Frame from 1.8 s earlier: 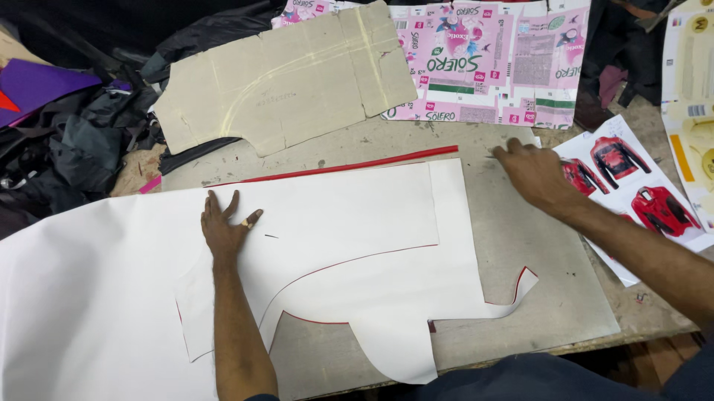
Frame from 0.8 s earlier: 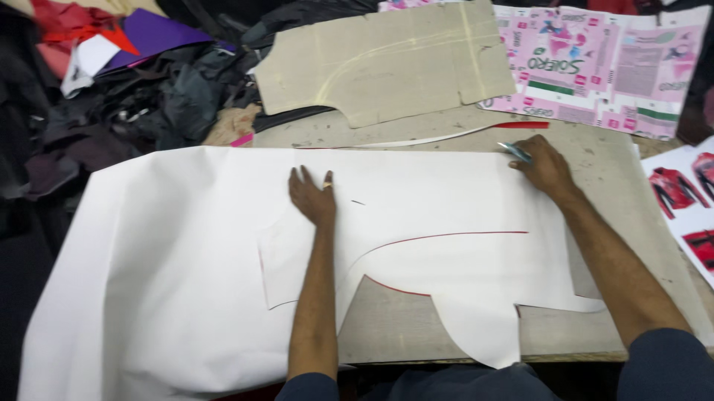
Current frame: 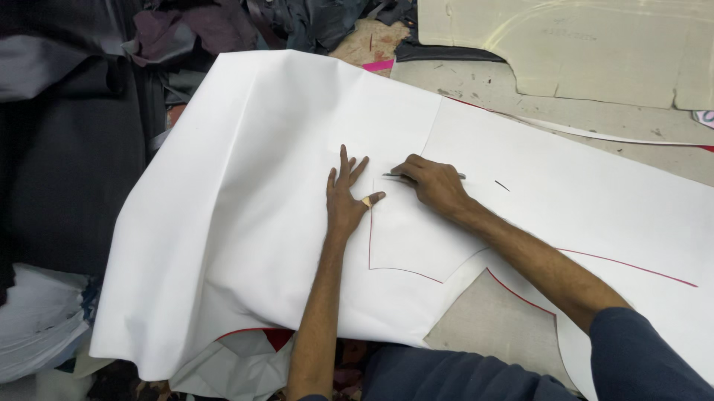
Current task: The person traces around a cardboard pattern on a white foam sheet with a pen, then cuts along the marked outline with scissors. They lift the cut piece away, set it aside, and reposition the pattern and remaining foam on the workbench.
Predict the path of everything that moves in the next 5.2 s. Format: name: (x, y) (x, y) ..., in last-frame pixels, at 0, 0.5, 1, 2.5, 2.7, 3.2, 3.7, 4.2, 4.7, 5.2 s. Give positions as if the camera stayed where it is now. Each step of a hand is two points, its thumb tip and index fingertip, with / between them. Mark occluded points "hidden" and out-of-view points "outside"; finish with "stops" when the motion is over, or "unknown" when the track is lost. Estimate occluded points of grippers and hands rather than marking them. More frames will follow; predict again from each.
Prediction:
teal cutting knife: (415, 176) (411, 167) (444, 104) (375, 196) (371, 196) (368, 294) (388, 270) (414, 271) (409, 265) (439, 264)
left hand: (387, 195)/(343, 145) (382, 184)/(344, 136) (380, 175)/(344, 130) (392, 173)/(391, 162) (401, 163)/(396, 159) (396, 169)/(392, 160) (392, 248)/(403, 235) (390, 262)/(406, 243) (393, 257)/(407, 239) (392, 252)/(407, 234)
right hand: (405, 177)/(396, 171) (396, 179)/(381, 168) (434, 142)/(417, 139) (373, 203)/(377, 189) (369, 203)/(375, 191) (366, 303)/(370, 281) (418, 268)/(389, 261) (421, 272)/(404, 263) (420, 269)/(406, 260) (449, 265)/(431, 257)

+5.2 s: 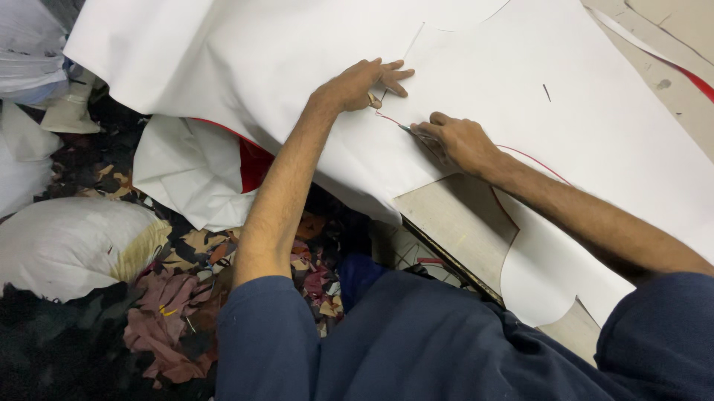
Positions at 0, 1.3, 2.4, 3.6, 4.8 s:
teal cutting knife: (422, 135) (472, 137) (613, 207) (691, 315) (691, 315)
white cut panel with red underside: (563, 111) (563, 111) (563, 111) (543, 125) outside
left hand: (383, 108)/(406, 95) (466, 165)/(461, 139) (468, 176)/(463, 152) (425, 105)/(389, 75) (506, 29)/(491, 8)
right hand: (430, 143)/(417, 129) (503, 140)/(473, 139) (627, 227)/(615, 211) (661, 247)/(691, 241) outside

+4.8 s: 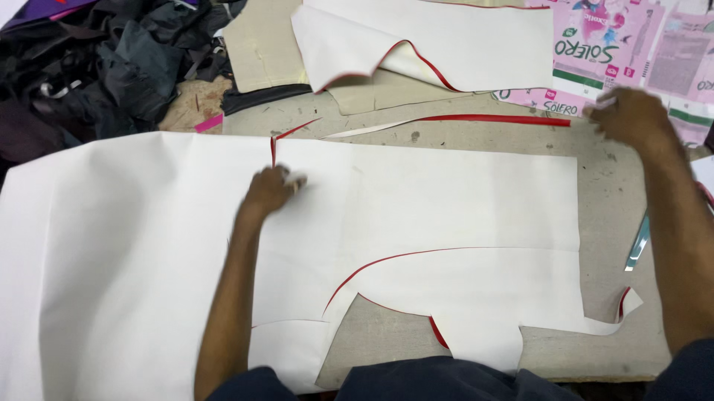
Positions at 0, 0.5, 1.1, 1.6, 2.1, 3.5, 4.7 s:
white cut panel with red underside: (413, 203) (396, 204) (408, 183) (411, 182) (405, 183) (420, 198) (389, 198)
left hand: (307, 180)/(287, 174) (280, 227)/(257, 220) (257, 219)/(252, 209) (271, 219)/(268, 209) (271, 222)/(270, 209) (247, 271)/(228, 251) (264, 223)/(263, 214)
right hand: (588, 114)/(603, 109) (529, 200)/(553, 190) (539, 171)/(552, 156) (315, 315)/(323, 290) (332, 340)/(337, 332) (341, 319)/(341, 312) (432, 171)/(441, 95)

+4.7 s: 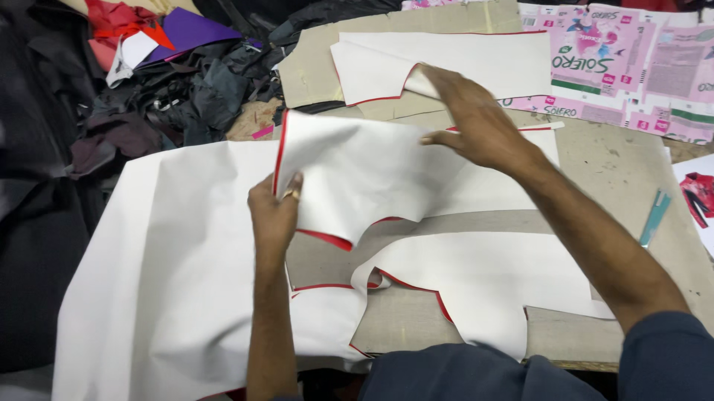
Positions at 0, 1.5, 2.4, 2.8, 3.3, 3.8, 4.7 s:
beige cardboard pattern: (407, 25) (407, 25) (407, 25) (407, 25) (407, 25) (407, 25) (362, 14)
white cut panel with red underside: (396, 169) (552, 246) (538, 241) (542, 239) (535, 239) (533, 239) (441, 187)
left hand: (297, 179)/(297, 175) (390, 200)/(373, 179) (382, 201)/(368, 199) (372, 197)/(368, 197) (371, 194)/(365, 198) (371, 209)/(355, 202) (365, 217)/(356, 212)
right hand: (429, 144)/(432, 81) (685, 377)/(701, 384) (645, 390)/(627, 363) (653, 376)/(667, 363) (653, 380)/(670, 379) (701, 349)/outside (367, 37)/outside

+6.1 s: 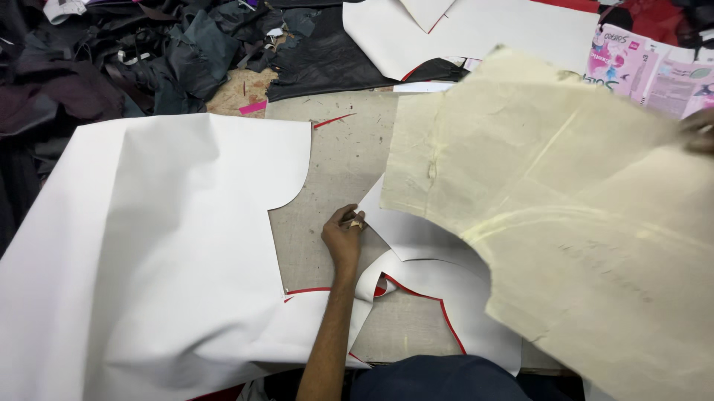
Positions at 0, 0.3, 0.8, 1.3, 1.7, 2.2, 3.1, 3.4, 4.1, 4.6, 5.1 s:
beige cardboard pattern: hidden (514, 286) (494, 280) (495, 284) (495, 288) (492, 289) (491, 291) (492, 291) (619, 193) (661, 115) (661, 115)
white cut panel with red underside: (404, 228) (514, 182) (521, 193) (519, 192) (520, 193) (523, 194) (521, 195) (523, 195) (507, 257) (505, 238) (509, 231)
left hand: (362, 214)/(357, 205) (362, 212)/(358, 205) (359, 210)/(358, 208) (359, 209)/(358, 209) (359, 210)/(358, 209) (360, 210)/(359, 210) (362, 209)/(358, 210) (362, 210)/(351, 206) (363, 211)/(355, 208) (364, 198)/(363, 193) (370, 201)/(362, 195)

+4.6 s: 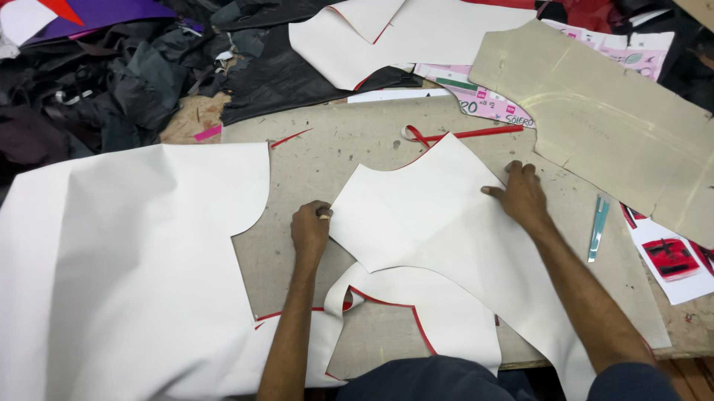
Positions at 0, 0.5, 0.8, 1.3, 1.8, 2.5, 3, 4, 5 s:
teal cutting knife: (598, 227) (598, 227) (598, 227) (598, 227) (598, 227) (600, 223) (602, 220) (572, 177) (562, 161)
beige cardboard pattern: (608, 123) (608, 123) (608, 123) (608, 123) (608, 123) (608, 123) (608, 123) (611, 121) (609, 180)
white cut panel with red underside: (474, 234) (476, 223) (461, 184) (470, 183) (467, 184) (455, 189) (469, 190) (463, 186) (463, 186)
left hand: (328, 211)/(327, 207) (333, 214)/(325, 209) (322, 180)/(316, 178) (324, 176)/(314, 175) (319, 191)/(323, 177) (313, 198)/(322, 186) (368, 228)/(338, 189) (373, 230)/(342, 187) (344, 202)/(329, 186)
right hand: (480, 188)/(509, 165) (504, 184)/(511, 182) (489, 131)/(498, 128) (373, 230)/(356, 201) (396, 209)/(379, 191) (578, 216)/(555, 201) (612, 220)/(610, 199) (571, 177)/(582, 152) (545, 162)/(528, 139)

